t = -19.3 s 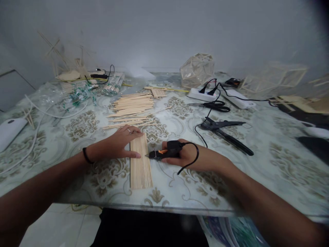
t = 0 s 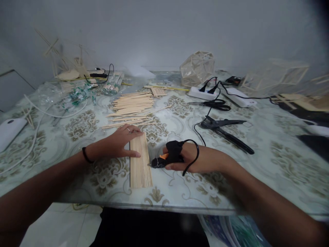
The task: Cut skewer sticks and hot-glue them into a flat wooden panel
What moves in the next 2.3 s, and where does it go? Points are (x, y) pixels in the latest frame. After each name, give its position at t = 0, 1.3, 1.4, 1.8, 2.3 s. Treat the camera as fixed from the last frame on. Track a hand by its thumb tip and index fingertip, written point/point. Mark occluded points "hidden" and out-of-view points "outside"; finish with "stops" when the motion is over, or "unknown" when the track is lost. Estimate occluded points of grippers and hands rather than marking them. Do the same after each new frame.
black hot glue gun: (168, 156) (167, 151) stops
right hand: (166, 168)/(165, 163) (163, 162)/(163, 157) stops

